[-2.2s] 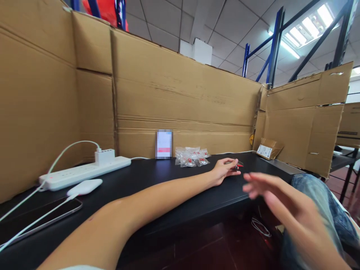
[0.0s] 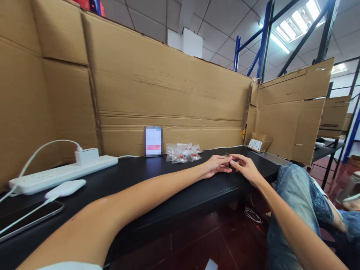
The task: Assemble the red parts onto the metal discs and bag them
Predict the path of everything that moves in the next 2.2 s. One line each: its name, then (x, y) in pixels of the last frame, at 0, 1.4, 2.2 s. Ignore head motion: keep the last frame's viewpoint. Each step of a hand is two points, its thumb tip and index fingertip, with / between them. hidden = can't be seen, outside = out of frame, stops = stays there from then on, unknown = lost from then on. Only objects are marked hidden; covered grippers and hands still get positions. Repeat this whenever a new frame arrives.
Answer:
right hand: (231, 163)/(229, 155) (231, 172)/(230, 169) (231, 165)/(231, 168)

